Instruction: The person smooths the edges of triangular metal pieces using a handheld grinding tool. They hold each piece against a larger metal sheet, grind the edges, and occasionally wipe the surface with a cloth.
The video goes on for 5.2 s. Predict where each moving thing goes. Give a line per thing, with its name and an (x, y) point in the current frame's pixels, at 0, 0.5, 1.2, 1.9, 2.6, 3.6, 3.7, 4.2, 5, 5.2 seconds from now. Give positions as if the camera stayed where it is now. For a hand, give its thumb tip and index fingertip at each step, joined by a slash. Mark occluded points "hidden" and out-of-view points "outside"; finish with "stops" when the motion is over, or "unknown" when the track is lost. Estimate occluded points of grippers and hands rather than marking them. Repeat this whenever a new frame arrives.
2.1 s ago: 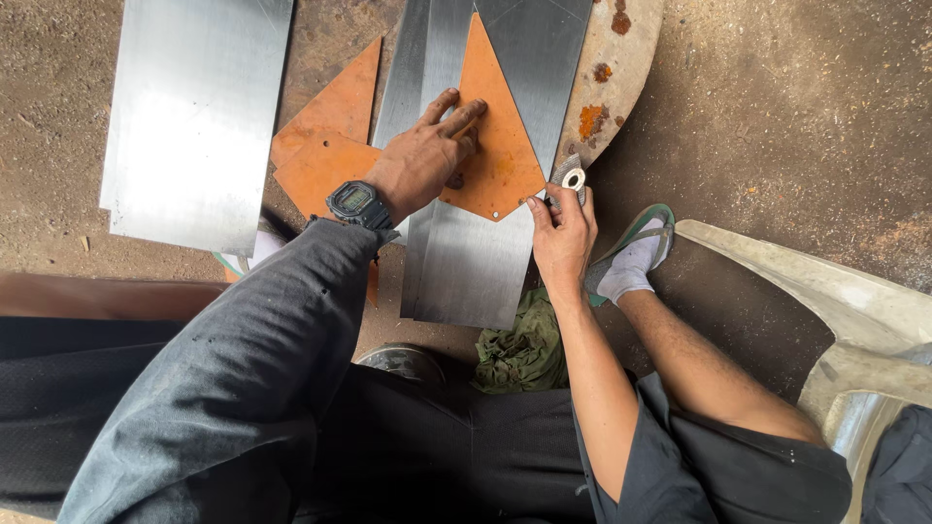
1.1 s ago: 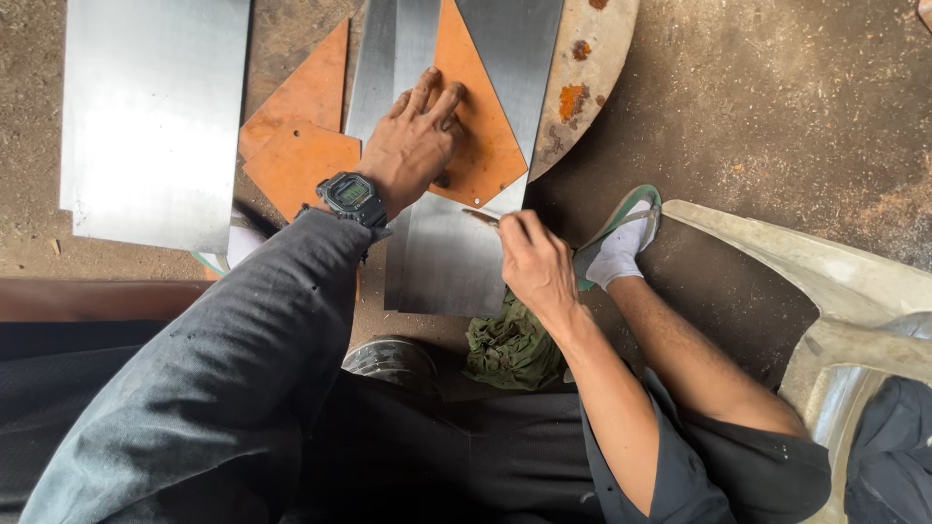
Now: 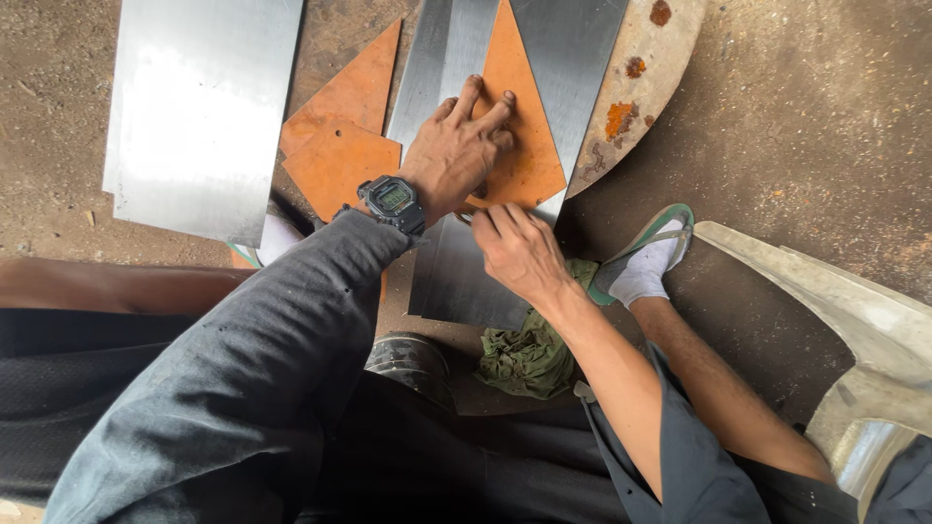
worn grinding disc fragment: (465, 218) (471, 218) (594, 202) (528, 242) (545, 307) (562, 262) (562, 263) (563, 263) (589, 253) (588, 237)
large orange kite-shaped template: (517, 128) (525, 128) (536, 138) (534, 145) (469, 122) (452, 107) stops
small orange kite-shaped template: (336, 170) (336, 170) (336, 170) (336, 170) (336, 170) (372, 225) (368, 221) (351, 184) (528, 240) (528, 248)
long scribed steel sheet: (517, 157) (517, 157) (517, 157) (517, 157) (524, 156) (531, 124) (533, 123) (537, 128) (538, 151) (538, 151)
left hand: (471, 162)/(506, 137) (471, 160)/(509, 136) (473, 168)/(508, 139) (467, 164)/(510, 130) (402, 149)/(450, 116) (348, 193)/(319, 127) (351, 173)/(328, 147) (313, 94)/(336, 106) (475, 264)/(469, 249) (466, 265)/(460, 234)
right hand: (497, 231)/(487, 223) (503, 230)/(492, 223) (579, 208)/(604, 189) (509, 253)/(530, 234) (518, 315)/(518, 318) (536, 269)/(534, 275) (536, 269)/(535, 277) (538, 269)/(535, 275) (531, 275)/(553, 244) (523, 275)/(556, 228)

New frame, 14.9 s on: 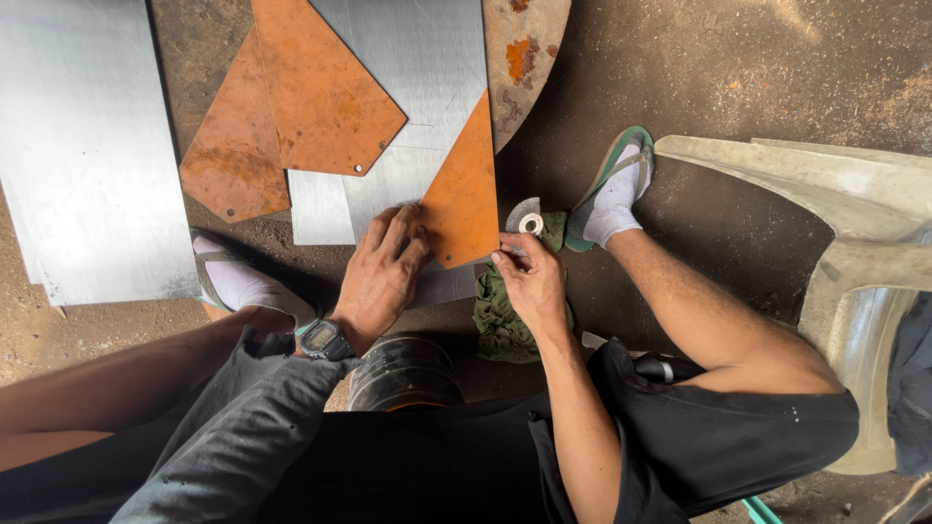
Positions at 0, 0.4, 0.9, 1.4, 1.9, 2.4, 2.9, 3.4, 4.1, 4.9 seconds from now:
worn grinding disc fragment: (527, 220) (527, 219) (524, 220) (551, 227) (479, 275) (446, 275) (451, 280) (477, 268) (432, 275) (413, 262)
left hand: (427, 259)/(418, 252) (424, 259)/(420, 249) (422, 251)/(434, 238) (413, 243)/(446, 226) (427, 239)/(442, 220) (431, 237)/(443, 218) (428, 240)/(449, 219) (427, 239)/(449, 214) (420, 226)/(434, 223) (414, 231)/(444, 217)
right hand: (495, 256)/(499, 238) (496, 256)/(500, 237) (495, 256)/(500, 237) (549, 254)/(554, 196) (523, 284)/(505, 264) (480, 277)/(475, 268) (483, 278)/(482, 270) (501, 262)/(505, 258) (460, 298)/(461, 294) (438, 278)/(432, 275)

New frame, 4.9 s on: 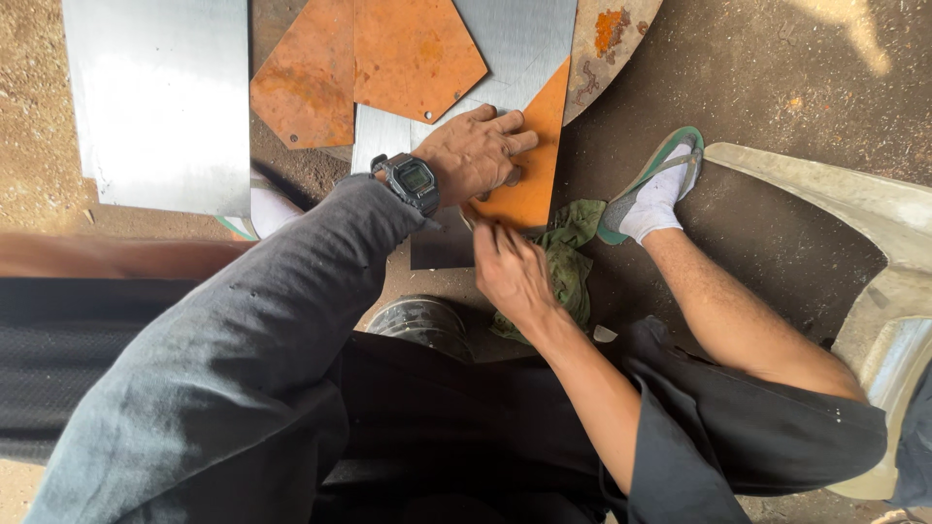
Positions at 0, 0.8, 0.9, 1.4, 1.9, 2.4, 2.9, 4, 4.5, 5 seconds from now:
worn grinding disc fragment: (469, 220) (563, 183) (542, 155) (450, 179) (510, 120) (544, 79) (513, 119) (630, 105) hidden hidden
small orange kite-shaped template: (529, 163) (528, 155) (524, 148) (531, 122) (516, 164) (518, 158) (516, 163) (527, 160) (625, 164) (678, 123)
long scribed steel sheet: (510, 76) (510, 76) (510, 76) (510, 76) (510, 76) (510, 76) (510, 76) (510, 76) (503, 57) (498, 61)
left hand: (475, 189)/(506, 180) (476, 203)/(489, 195) (501, 208)/(499, 184) (511, 230)/(517, 202) (499, 209)/(510, 163) (497, 209)/(508, 163) (500, 205)/(512, 160) (503, 224)/(512, 185) (437, 240)/(440, 188) (437, 232)/(417, 202)
right hand: (491, 240)/(486, 236) (584, 197)/(588, 192) (569, 160)/(559, 146) (463, 179)/(462, 171) (538, 107)/(517, 114) (573, 60)/(553, 64) (539, 105)/(527, 112) (633, 115)/(620, 108) (645, 178)/(640, 177) (678, 145)/(674, 146)

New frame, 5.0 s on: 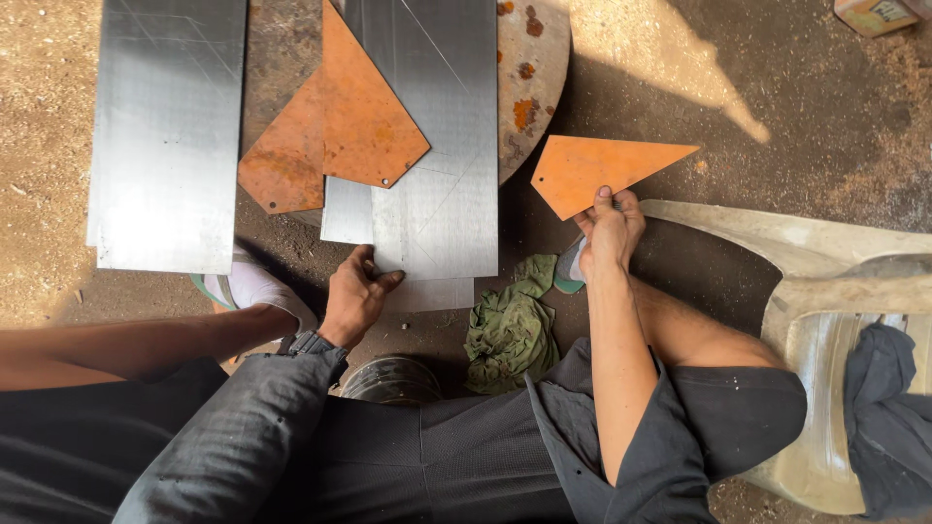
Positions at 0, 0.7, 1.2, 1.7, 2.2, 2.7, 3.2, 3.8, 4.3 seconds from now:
worn grinding disc fragment: hidden hidden (488, 276) (525, 296) (511, 368) (481, 300) (476, 283) (485, 233) (522, 243)
small orange kite-shaped template: (597, 170) (505, 301) stops
long scribed steel sheet: (444, 131) (444, 134) (439, 123) (448, 112) (481, 129) (220, 81) (159, 99) (147, 129) (147, 129)
left hand: (399, 279)/(380, 253) (389, 264)/(368, 249) (385, 272)/(378, 246) (418, 244)/(409, 242) (415, 236)/(429, 247) (142, 116)/(169, 136) (78, 151)/(114, 185) (313, 183)/(307, 163) (417, 243)/(418, 211)
right hand: (603, 189)/(600, 190) (532, 252)/(532, 261) (487, 264)/(491, 273) (519, 278)/(523, 286) (520, 363)/(521, 361) (478, 289)/(479, 303) (474, 276)/(477, 282) (479, 246)/(481, 241) (519, 252)/(531, 229)

